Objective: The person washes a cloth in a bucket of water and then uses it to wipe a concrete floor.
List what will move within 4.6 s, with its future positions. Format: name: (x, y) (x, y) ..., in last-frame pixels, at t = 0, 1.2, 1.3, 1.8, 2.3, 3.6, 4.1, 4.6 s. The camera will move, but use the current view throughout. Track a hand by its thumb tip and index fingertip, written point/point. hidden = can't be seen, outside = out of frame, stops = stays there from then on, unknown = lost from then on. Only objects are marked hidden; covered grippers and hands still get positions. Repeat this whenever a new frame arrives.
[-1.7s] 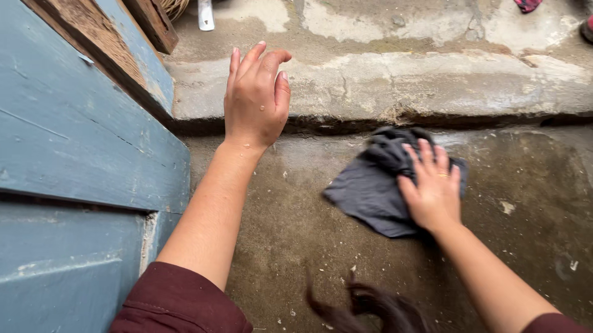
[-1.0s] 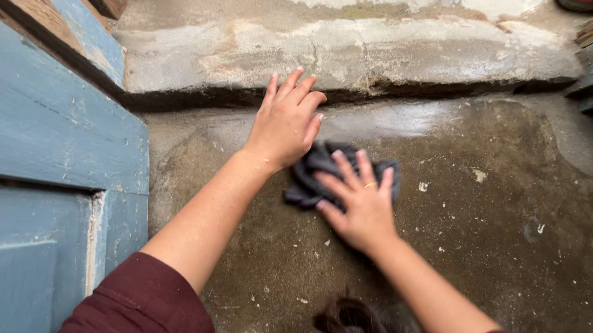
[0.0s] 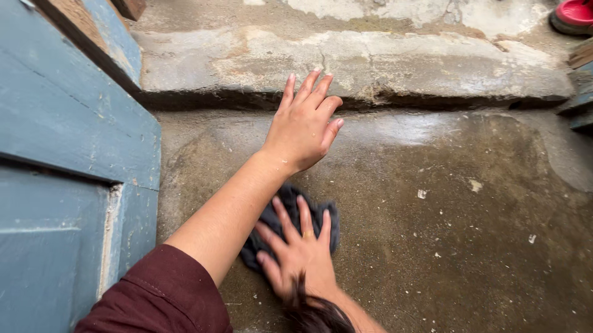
dark grey cloth: (289, 224) (457, 127) (484, 115) (519, 112) outside (481, 257) outside hidden
left hand: (340, 123)/(336, 102) (445, 155)/(450, 109) (459, 151)/(463, 104) (471, 144)/(464, 101) (461, 147)/(462, 114) (466, 194)/(460, 156) (491, 220)/(475, 187) (500, 217)/(487, 179)
right hand: (266, 255)/(267, 220) (432, 145)/(440, 121) (466, 129)/(477, 107) (525, 121)/(532, 100) outside (456, 266)/(500, 238) outside unknown

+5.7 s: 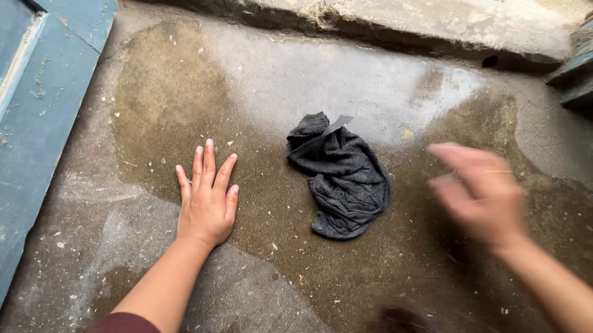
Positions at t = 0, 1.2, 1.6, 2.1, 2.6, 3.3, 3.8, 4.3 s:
dark grey cloth: (339, 178) (339, 166) (345, 150) hidden hidden (317, 159) (268, 196) (182, 107)
left hand: (235, 186)/(232, 153) (241, 177)/(234, 145) (237, 184)/(237, 149) (233, 159)/(212, 126) (233, 151)/(215, 121) (189, 181)/(168, 143) (152, 188)/(134, 147) (142, 178)/(110, 136)
right hand: (406, 208)/(408, 169) (362, 202)/(360, 183) (344, 190)/(351, 151) unknown

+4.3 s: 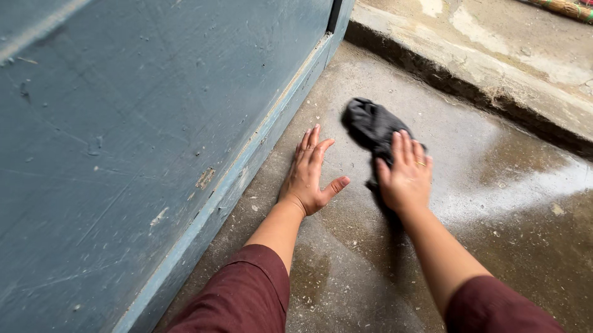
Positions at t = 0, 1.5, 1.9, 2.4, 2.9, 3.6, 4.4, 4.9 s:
dark grey cloth: (382, 135) (367, 38) (371, 48) (550, 140) outside (565, 279) outside outside
left hand: (350, 178)/(331, 137) (354, 89)/(340, 60) (349, 94)/(336, 66) (427, 136)/(413, 113) (514, 186)/(490, 157) (463, 179)/(457, 164) (467, 187)/(470, 163) (456, 167)/(459, 142)
right hand: (377, 162)/(398, 132) (333, 60)/(337, 41) (361, 74)/(364, 56) (549, 169)/(558, 161) outside outside/(579, 266) outside unknown

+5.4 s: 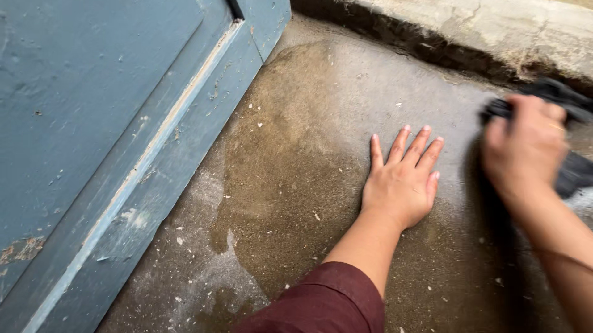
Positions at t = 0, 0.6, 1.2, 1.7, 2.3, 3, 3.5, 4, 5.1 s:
dark grey cloth: (551, 125) (528, 131) (265, 276) outside (274, 289) outside (532, 208) outside hidden
left hand: (435, 178)/(432, 140) (425, 166)/(414, 128) (207, 293)/(228, 247) (229, 253)/(251, 201) (274, 245)/(291, 206) (280, 189)/(300, 156) (373, 232)/(382, 197) outside/(544, 295) unknown
right hand: (470, 112)/(481, 95) (493, 168)/(501, 142) (252, 309)/(226, 283) outside (248, 305)/(238, 266) outside (506, 254)/(515, 228) outside unknown

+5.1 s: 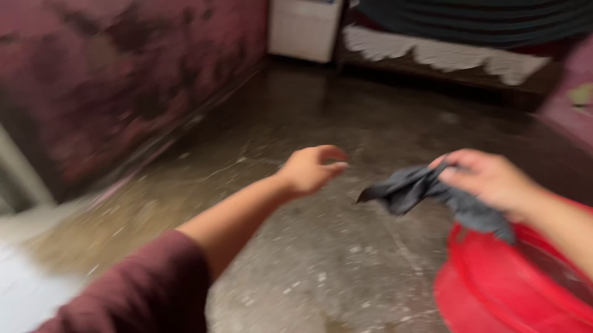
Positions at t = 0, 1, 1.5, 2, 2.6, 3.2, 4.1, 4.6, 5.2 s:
dark grey cloth: (435, 194) (498, 283) (499, 256) (476, 292) (541, 218) (504, 225) (526, 230) (533, 267) (510, 255)
left hand: (344, 166)/(342, 157) (497, 226)/(489, 220) (499, 202)/(478, 211) (498, 205)/(470, 213) (503, 256)/(481, 237) (491, 216)/(490, 205) (512, 246)/(509, 223) (521, 261)/(578, 248) (514, 277)/(501, 258)
right hand: (446, 174)/(436, 168) (484, 265)/(483, 261) (525, 215)/(524, 213) (488, 312)/(475, 295) outside (503, 245)/(496, 232) (540, 245)/(532, 220) (522, 289)/(515, 274) (526, 253)/(521, 238)

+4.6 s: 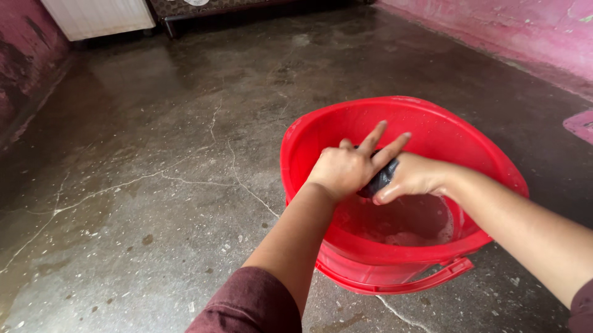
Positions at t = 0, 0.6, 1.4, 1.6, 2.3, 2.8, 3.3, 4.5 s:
dark grey cloth: (378, 174) (352, 177) (375, 162) (385, 168) (365, 165) (393, 156) (386, 173) (364, 165)
left hand: (366, 174)/(403, 136) (362, 199)/(349, 180) (358, 179)/(370, 140) (371, 166)/(397, 126) (386, 197)/(366, 166) (381, 173)/(387, 127) (375, 160)/(384, 139) (365, 190)/(355, 178)
right hand: (377, 201)/(371, 185) (364, 167)/(352, 155) (371, 183)/(357, 137) (373, 190)/(366, 166) (375, 168)/(366, 148) (416, 138)/(365, 156) (376, 199)/(376, 180) (366, 175)/(355, 148)

